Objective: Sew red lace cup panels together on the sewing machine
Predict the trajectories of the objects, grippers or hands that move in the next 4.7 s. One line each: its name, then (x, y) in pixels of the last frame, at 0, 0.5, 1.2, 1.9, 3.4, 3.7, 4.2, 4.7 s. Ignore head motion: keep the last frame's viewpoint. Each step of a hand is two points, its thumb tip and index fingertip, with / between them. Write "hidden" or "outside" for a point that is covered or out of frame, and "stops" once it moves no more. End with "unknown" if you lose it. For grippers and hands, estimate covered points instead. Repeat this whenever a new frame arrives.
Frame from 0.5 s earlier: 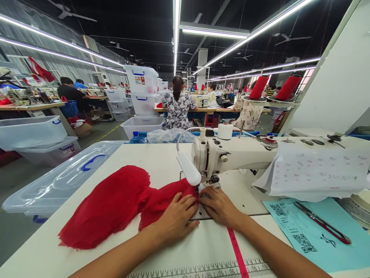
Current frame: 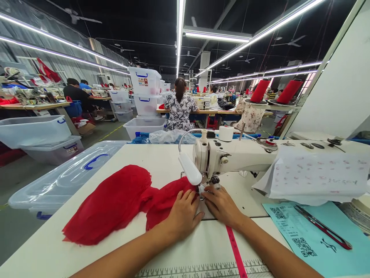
red lace cup panel: (168, 201) (172, 197) (177, 202) (178, 202) (183, 194) (184, 194) (185, 194) (184, 190)
left hand: (203, 212)/(199, 199) (191, 211)/(194, 203) (187, 239)/(192, 229) (192, 247)/(197, 225) (198, 220)/(196, 202) (194, 230)/(196, 213) (199, 230)/(201, 211) (197, 217)/(199, 202)
right hand: (209, 199)/(202, 196) (209, 202)/(202, 199) (206, 204)/(198, 204) (206, 205)/(198, 207) (209, 199)/(202, 199) (207, 204)/(199, 204) (207, 206)/(201, 208) (206, 201)/(199, 200)

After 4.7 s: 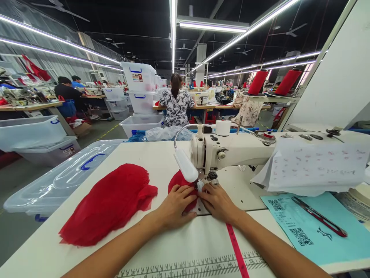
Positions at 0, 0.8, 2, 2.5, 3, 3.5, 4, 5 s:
red lace cup panel: (182, 187) (179, 184) (168, 222) outside outside outside (155, 276) (168, 269)
left hand: (195, 214)/(198, 199) (192, 209)/(194, 192) (164, 245)/(168, 249) outside outside outside (87, 277)/(83, 276) (130, 246)/(136, 242)
right hand: (204, 197)/(197, 197) (205, 198)/(198, 199) (186, 236)/(181, 222) (182, 249)/(181, 258) (198, 256)/(196, 262) (181, 266)/(179, 269) (206, 242)/(204, 245) (198, 235)/(200, 239)

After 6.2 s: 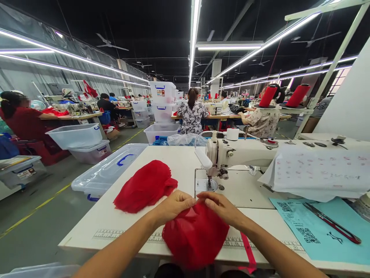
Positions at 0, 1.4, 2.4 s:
red lace cup panel: (194, 233) (193, 220) (180, 211)
left hand: (199, 201)/(186, 213) (183, 191)/(181, 196) (187, 227)/(196, 214)
right hand: (203, 200)/(196, 198) (211, 196)/(209, 204) (214, 212)/(203, 211)

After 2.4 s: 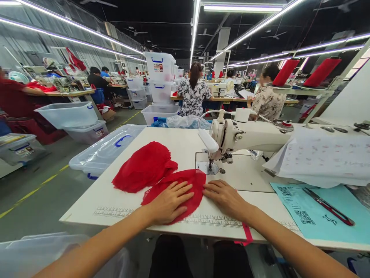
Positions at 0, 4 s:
right hand: (213, 194)/(202, 193) (241, 182)/(235, 178)

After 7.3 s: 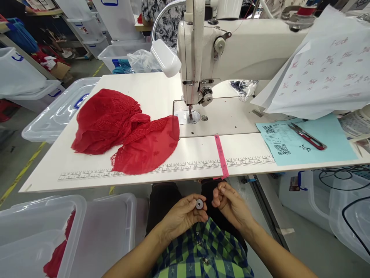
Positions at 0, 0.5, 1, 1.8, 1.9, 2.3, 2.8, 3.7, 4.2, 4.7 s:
metal bobbin case with bobbin: (199, 204) (199, 204) (200, 205) (195, 198) (195, 197) (198, 202) (187, 189) (214, 199) (216, 195) (214, 199)
left hand: (199, 201)/(205, 201) (198, 199)/(205, 200) (200, 203)/(206, 199) (197, 201)/(198, 194) (195, 198)/(197, 194) (197, 206)/(201, 202) (186, 189)/(185, 187) (213, 196)/(214, 195) (215, 199)/(213, 194) (213, 201)/(212, 196)
right hand: (221, 187)/(221, 190) (247, 179)/(249, 187) (267, 177)/(268, 182) (253, 204)/(258, 195) (224, 215)/(219, 213) (202, 196)/(192, 198) (222, 219)/(219, 241) (225, 195)/(219, 180) (221, 199)/(226, 182) (219, 207)/(218, 187)

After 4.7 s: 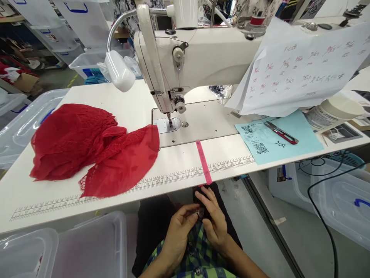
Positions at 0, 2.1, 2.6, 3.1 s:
metal bobbin case with bobbin: (200, 212) hidden hidden (222, 209)
red and black thread snips: (282, 133) (282, 133) (274, 122) (276, 153)

